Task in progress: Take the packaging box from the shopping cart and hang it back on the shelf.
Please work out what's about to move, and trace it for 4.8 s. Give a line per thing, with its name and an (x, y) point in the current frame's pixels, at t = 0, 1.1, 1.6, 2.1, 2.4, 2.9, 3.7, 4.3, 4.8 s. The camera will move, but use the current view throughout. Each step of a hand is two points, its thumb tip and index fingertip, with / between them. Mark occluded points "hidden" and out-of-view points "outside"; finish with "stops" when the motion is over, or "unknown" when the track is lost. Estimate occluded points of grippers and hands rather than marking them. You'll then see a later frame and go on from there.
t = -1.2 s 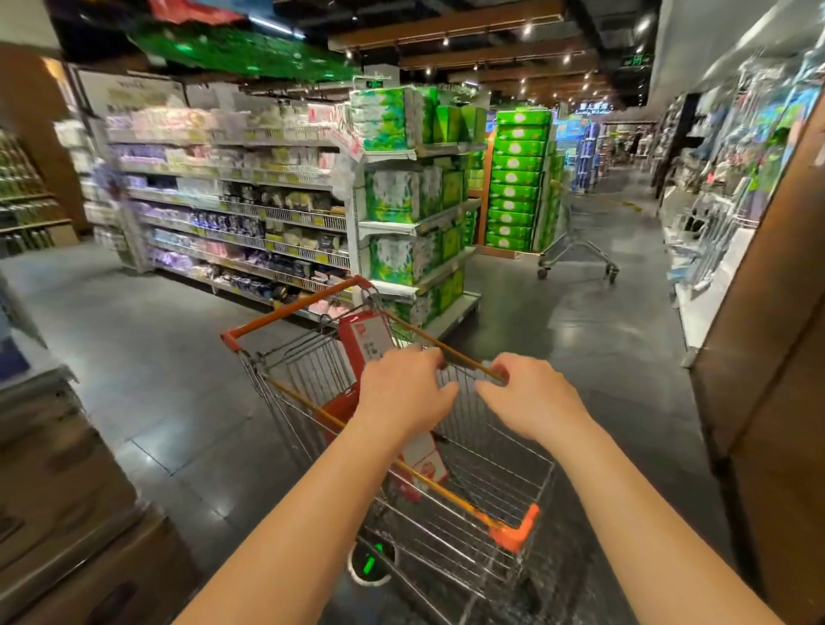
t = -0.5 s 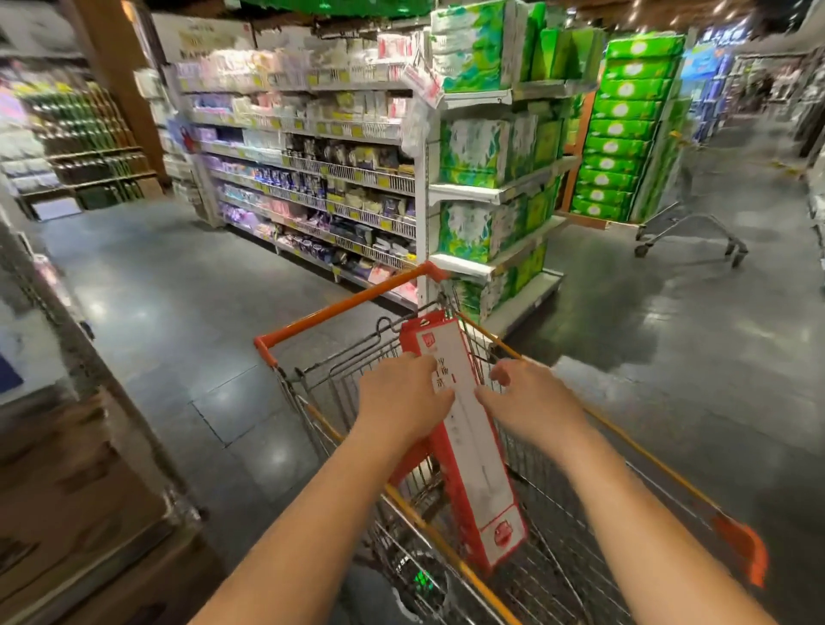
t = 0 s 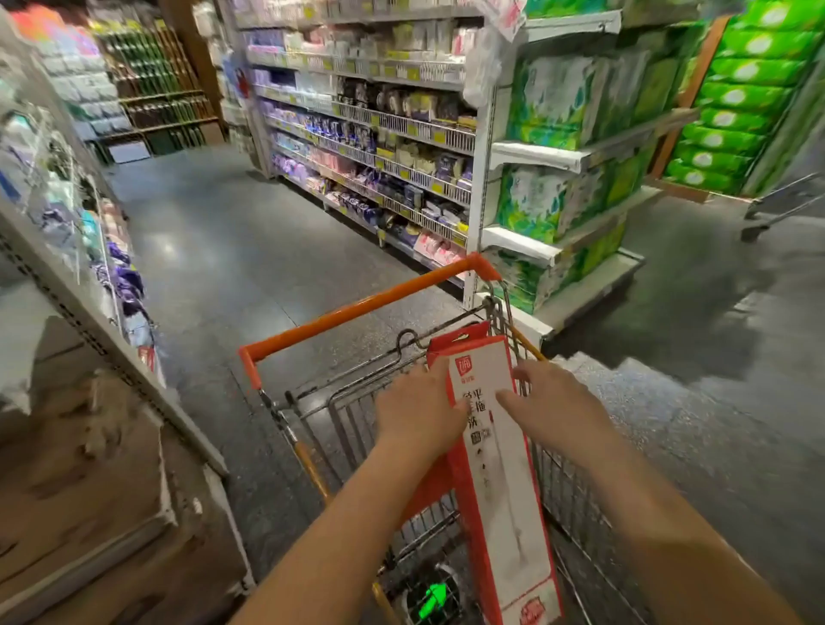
red and white mop box: (496, 477) (504, 479) (531, 409) (572, 418) (632, 478) hidden hidden hidden hidden
left hand: (471, 391)/(450, 355) (486, 390)/(460, 356) (535, 363)/(493, 293) (551, 272)/(494, 203) (579, 381)/(558, 286) unknown
right hand: (495, 384)/(505, 363) (495, 390)/(529, 361) (545, 375)/(582, 327) (595, 296)/(708, 210) unknown

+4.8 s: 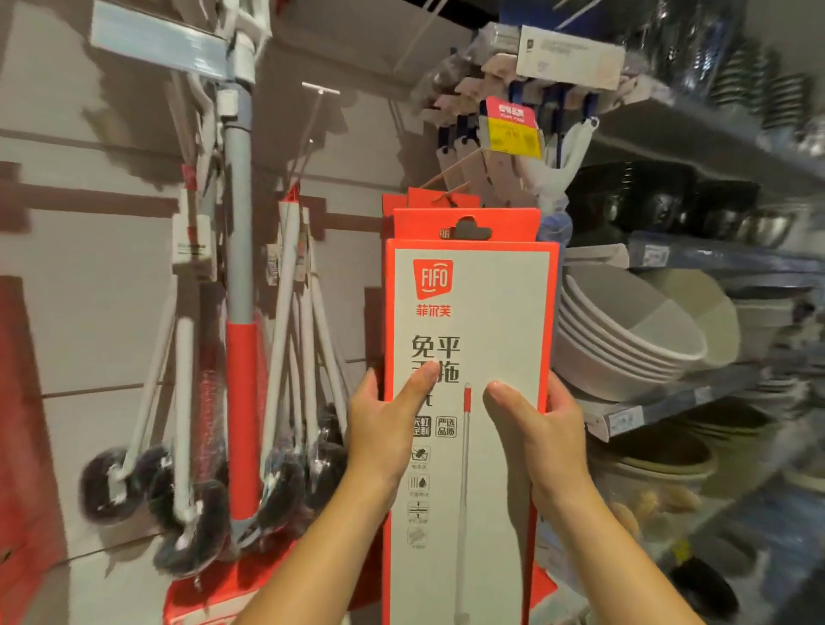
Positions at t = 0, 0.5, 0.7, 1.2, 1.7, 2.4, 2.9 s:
red and white mop box: (464, 451) (494, 342) (502, 319) (489, 304) (479, 317) (481, 331) (484, 346)
left hand: (445, 365)/(425, 360) (481, 290)/(463, 284) (491, 276)/(470, 270) (479, 260)/(457, 253) (462, 272)/(451, 270) (470, 290)/(452, 276) (476, 337)/(449, 313)
right hand: (484, 390)/(498, 355) (511, 306)/(507, 287) (514, 290)/(513, 270) (511, 275)/(495, 257) (490, 286)/(487, 275) (488, 296)/(491, 287) (496, 324)/(500, 299)

